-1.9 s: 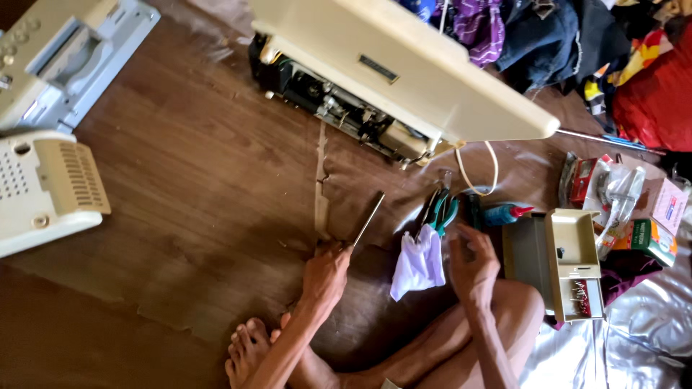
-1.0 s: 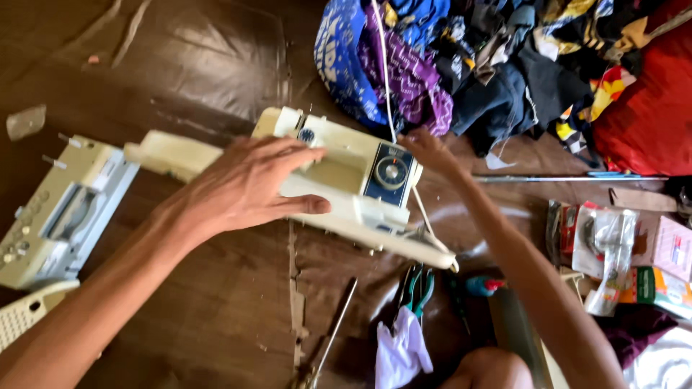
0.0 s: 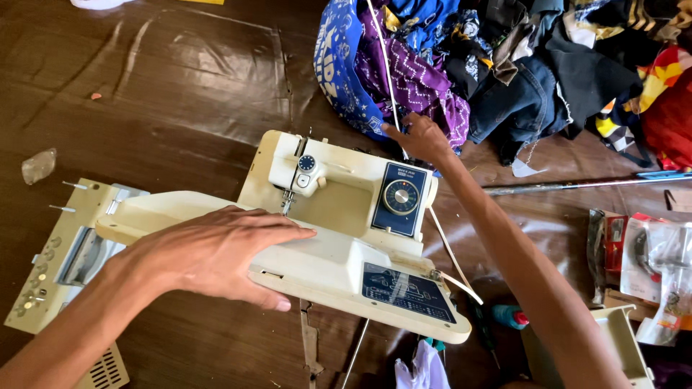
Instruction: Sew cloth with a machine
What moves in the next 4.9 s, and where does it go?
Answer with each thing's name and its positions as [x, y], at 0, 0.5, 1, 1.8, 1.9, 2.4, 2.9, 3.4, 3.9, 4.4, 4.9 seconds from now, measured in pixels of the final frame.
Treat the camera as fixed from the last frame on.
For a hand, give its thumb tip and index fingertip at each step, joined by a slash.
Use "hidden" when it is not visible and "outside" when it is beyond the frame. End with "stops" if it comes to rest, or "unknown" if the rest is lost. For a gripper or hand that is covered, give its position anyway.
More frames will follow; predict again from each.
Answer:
cream sewing machine: [319, 238] [319, 238] [323, 230] [322, 238] [320, 242] [318, 261] [306, 277] [300, 297] [286, 327] [278, 348] [280, 374]
left hand: [286, 310]/[314, 232] [286, 135]/[266, 140] [296, 127]/[284, 148] [298, 135]/[296, 162] [297, 136]/[291, 160] [290, 146]/[282, 166] [279, 150]/[278, 170] [267, 166]/[269, 182] [248, 184]/[258, 196] [237, 199]/[248, 203] [230, 384]/[240, 364]
right hand: [383, 127]/[402, 123] [418, 177]/[425, 187] [409, 175]/[418, 195] [413, 178]/[420, 195] [414, 180]/[424, 195] [411, 186]/[428, 196] [407, 197]/[432, 194] [409, 217]/[438, 205] [405, 238]/[440, 220] [399, 251]/[441, 233] [395, 261]/[434, 241]

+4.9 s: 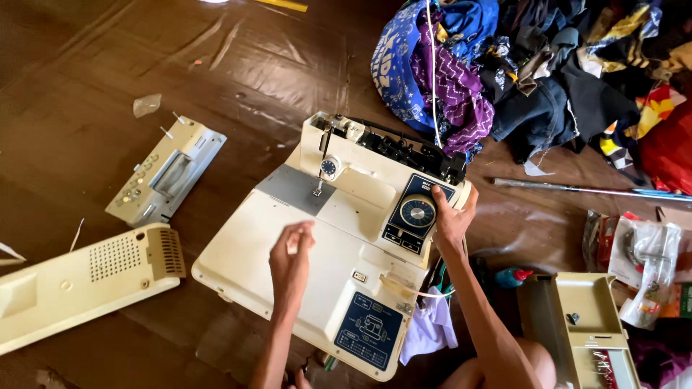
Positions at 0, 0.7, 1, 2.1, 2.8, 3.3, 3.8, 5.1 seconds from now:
cream sewing machine: [341, 232] [340, 231] [340, 232] [340, 233] [336, 243] stops
long screwdriver with green handle: hidden hidden hidden [260, 198] [278, 165] [269, 173] [260, 183] [278, 236]
left hand: [309, 227]/[313, 222] outside/[271, 374] outside/[271, 375] [279, 213]/[273, 233] [289, 163]/[292, 159] [283, 178]/[282, 167] [276, 191]/[275, 177] [303, 239]/[300, 236]
right hand: [427, 186]/[458, 180] [436, 190]/[458, 182] [437, 191]/[458, 183] [428, 191]/[456, 185] [421, 207]/[455, 196] [411, 223]/[452, 205] [404, 237]/[449, 217] [338, 309]/[351, 299]

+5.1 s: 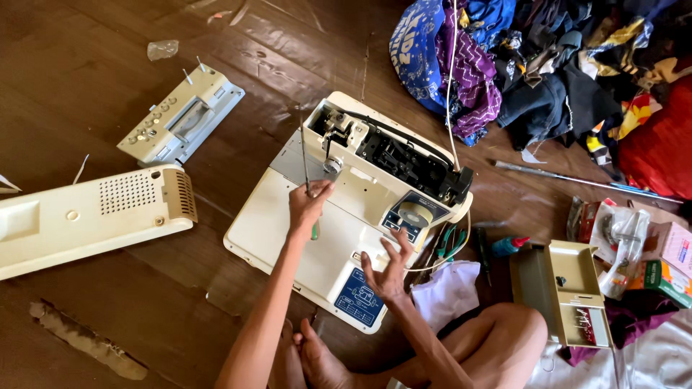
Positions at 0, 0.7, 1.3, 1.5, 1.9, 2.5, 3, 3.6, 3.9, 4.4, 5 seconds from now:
long screwdriver with green handle: [307, 180] [419, 188] [495, 260] [491, 266] [475, 256] [474, 274] stops
lavender cloth scrap: [446, 294] [446, 294] [446, 294] [446, 294] [446, 302] [310, 250] [285, 239] [299, 211] [304, 215] [306, 201] [276, 222]
left hand: [332, 185]/[327, 185] [434, 208]/[434, 203] [494, 277]/[493, 272] [472, 283]/[480, 256] [463, 298]/[460, 294] [320, 238]/[328, 226] [270, 232]/[273, 221] [305, 215]/[300, 196] [299, 184]/[284, 160] [267, 206]/[265, 206] [281, 222]/[278, 203]
right hand: [364, 250]/[380, 239] [442, 219]/[436, 202] [491, 253]/[495, 253] [491, 257]/[497, 255] [473, 255]/[478, 252] [362, 260]/[362, 241] [311, 216]/[316, 199] [318, 203]/[309, 188] [315, 199]/[329, 182] [316, 213]/[313, 224] [286, 218]/[280, 200]

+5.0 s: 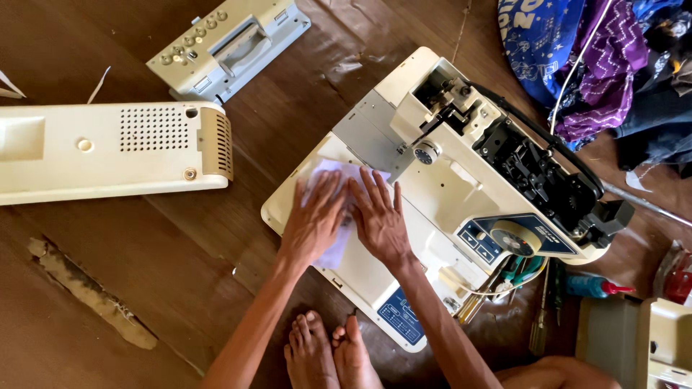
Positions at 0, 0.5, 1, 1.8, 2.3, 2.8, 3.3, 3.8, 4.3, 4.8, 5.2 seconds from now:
lavender cloth scrap: [337, 207] [368, 177] [368, 171] [372, 162] [375, 162] [379, 160] [376, 158] [378, 158] [380, 157] stops
left hand: [345, 210]/[345, 184] [387, 184]/[393, 152] [393, 179]/[395, 145] [382, 200]/[385, 174] [381, 202]/[384, 179] stops
right hand: [353, 207]/[350, 182] [438, 166]/[431, 167] [458, 172]/[466, 165] [424, 161]/[441, 161] [398, 193]/[408, 183] [433, 212]/[437, 202] [456, 165]/[452, 178] stops

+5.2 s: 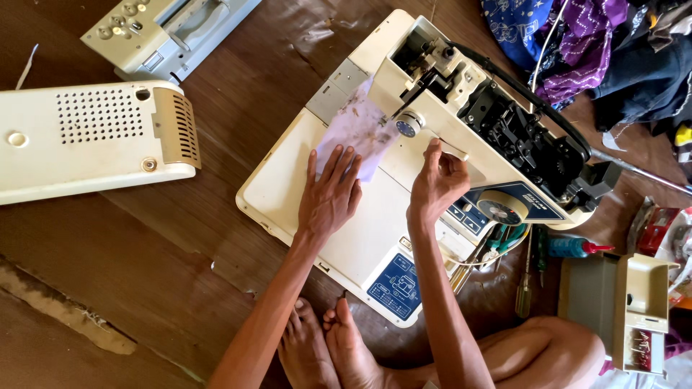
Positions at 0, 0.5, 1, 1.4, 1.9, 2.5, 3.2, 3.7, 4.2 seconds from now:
lavender cloth scrap: [358, 130] [359, 129] [359, 127] [361, 127] [363, 126] [364, 122] [367, 119] stops
right hand: [436, 141]/[433, 152] [438, 140]/[436, 152] [439, 140]/[437, 154] [433, 145]/[440, 150] [432, 144]/[442, 146] [432, 141]/[444, 143] [409, 138]/[435, 143] [404, 137]/[432, 137] [405, 136]/[432, 134]

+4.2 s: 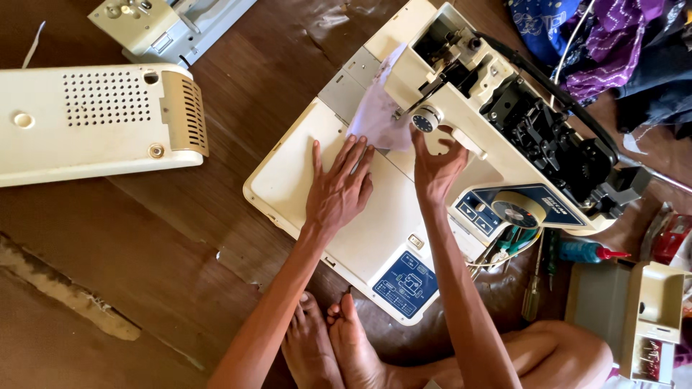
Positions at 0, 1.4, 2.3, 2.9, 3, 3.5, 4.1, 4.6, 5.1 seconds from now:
lavender cloth scrap: [382, 110] [371, 147] [369, 150] [367, 147] [368, 147] [370, 148] [371, 145] stops
left hand: [367, 176]/[373, 148] [373, 189]/[367, 177] [369, 191]/[364, 176] [368, 187]/[364, 172] [367, 187]/[364, 171] [363, 184]/[369, 169] stops
right hand: [418, 131]/[446, 130] [447, 137]/[472, 124] [417, 127]/[447, 134] [410, 131]/[433, 128] [406, 140]/[427, 129] [414, 145]/[428, 129] [429, 151]/[457, 137] [437, 162]/[443, 152] [453, 138]/[452, 147]

